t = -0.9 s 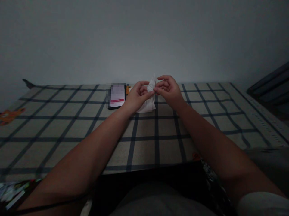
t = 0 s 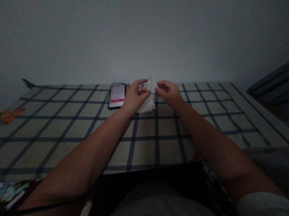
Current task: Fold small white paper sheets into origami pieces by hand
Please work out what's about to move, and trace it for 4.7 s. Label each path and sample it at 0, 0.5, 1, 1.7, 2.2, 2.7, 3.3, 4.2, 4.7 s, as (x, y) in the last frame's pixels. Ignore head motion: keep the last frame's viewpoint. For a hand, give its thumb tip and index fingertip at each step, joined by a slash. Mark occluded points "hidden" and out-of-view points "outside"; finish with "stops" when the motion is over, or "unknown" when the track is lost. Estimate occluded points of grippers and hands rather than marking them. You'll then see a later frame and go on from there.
folded white origami paper: (152, 86) (149, 89) (150, 92) (154, 88) (152, 88) (152, 88) (150, 90) (150, 94) (150, 95)
left hand: (151, 93)/(148, 82) (152, 93)/(153, 83) (156, 96)/(157, 87) (153, 91)/(150, 90) (149, 90)/(145, 90) (148, 92)/(148, 85) (150, 90)/(148, 91) (152, 88)/(151, 89) (152, 88)/(151, 89)
right hand: (154, 89)/(154, 86) (153, 93)/(150, 90) (152, 95)/(148, 93) (153, 91)/(155, 89) (155, 90)/(154, 89) (154, 92)/(154, 85) (152, 92)/(157, 92) (151, 94)/(155, 96) (151, 94)/(155, 96)

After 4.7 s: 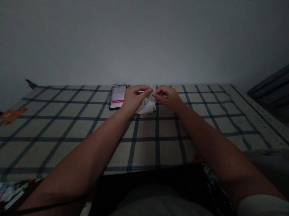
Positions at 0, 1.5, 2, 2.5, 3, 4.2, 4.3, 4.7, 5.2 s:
folded white origami paper: (151, 96) (152, 96) (151, 100) (150, 102) (149, 104) (150, 92) stops
left hand: (153, 90)/(152, 90) (154, 90)/(152, 89) (156, 94)/(155, 95) (156, 97)/(154, 99) (156, 97)/(152, 100) (155, 92)/(152, 95) (156, 94)/(153, 94) (154, 95)/(154, 89) (150, 88)/(153, 90)

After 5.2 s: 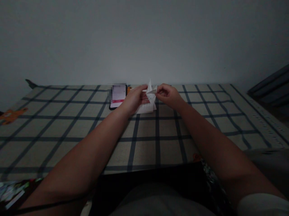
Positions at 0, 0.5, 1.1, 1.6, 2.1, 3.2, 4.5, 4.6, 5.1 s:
folded white origami paper: (151, 92) (153, 93) (150, 94) (150, 93) (149, 92) (150, 90) (152, 101) stops
left hand: (150, 88)/(153, 89) (155, 101)/(156, 91) (155, 92)/(153, 92) (155, 91)/(152, 90) (152, 88)/(148, 89) (148, 86)/(146, 88) (152, 95)/(151, 99) stops

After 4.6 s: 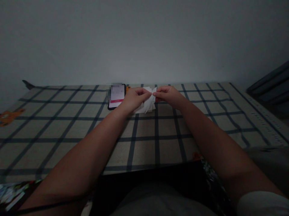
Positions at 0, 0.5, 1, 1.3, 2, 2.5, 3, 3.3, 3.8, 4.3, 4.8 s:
right hand: (152, 94)/(154, 96) (152, 93)/(154, 95) (151, 95)/(157, 96) (151, 91)/(154, 93) (150, 99)/(155, 102) (148, 97)/(154, 102) (149, 98)/(153, 103) (148, 97)/(153, 102) (149, 98)/(153, 103) (149, 98)/(155, 104) (150, 94)/(152, 100)

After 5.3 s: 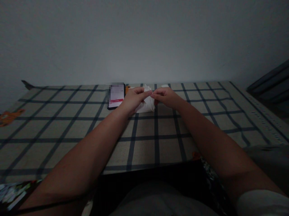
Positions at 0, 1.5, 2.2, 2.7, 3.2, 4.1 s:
folded white origami paper: (149, 98) (149, 95) (147, 92) (146, 91) (147, 91) (149, 88)
left hand: (154, 92)/(149, 96) (153, 91)/(148, 96) (150, 87)/(147, 92) (147, 85)/(144, 92) (148, 86)/(145, 92) (153, 89)/(149, 90)
right hand: (149, 96)/(152, 101) (150, 90)/(153, 98) (149, 94)/(153, 100) (149, 96)/(151, 100) (149, 96)/(152, 100) (150, 89)/(156, 94)

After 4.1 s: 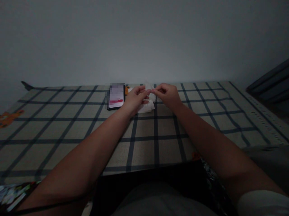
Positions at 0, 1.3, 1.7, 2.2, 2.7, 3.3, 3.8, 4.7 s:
folded white origami paper: (149, 89) (149, 93) (150, 93) (148, 95) (147, 97) (148, 96) (148, 100) (152, 92)
left hand: (153, 90)/(148, 90) (149, 92)/(148, 89) (149, 94)/(145, 90) (148, 92)/(149, 91) (150, 94)/(149, 97) (150, 96)/(149, 98) (150, 99)/(149, 100) (151, 97)/(154, 91)
right hand: (150, 89)/(156, 94) (150, 94)/(152, 95) (150, 94)/(152, 96) (150, 96)/(150, 97) (150, 98)/(148, 96) (151, 98)/(150, 98) (149, 97)/(152, 99) (152, 92)/(154, 93)

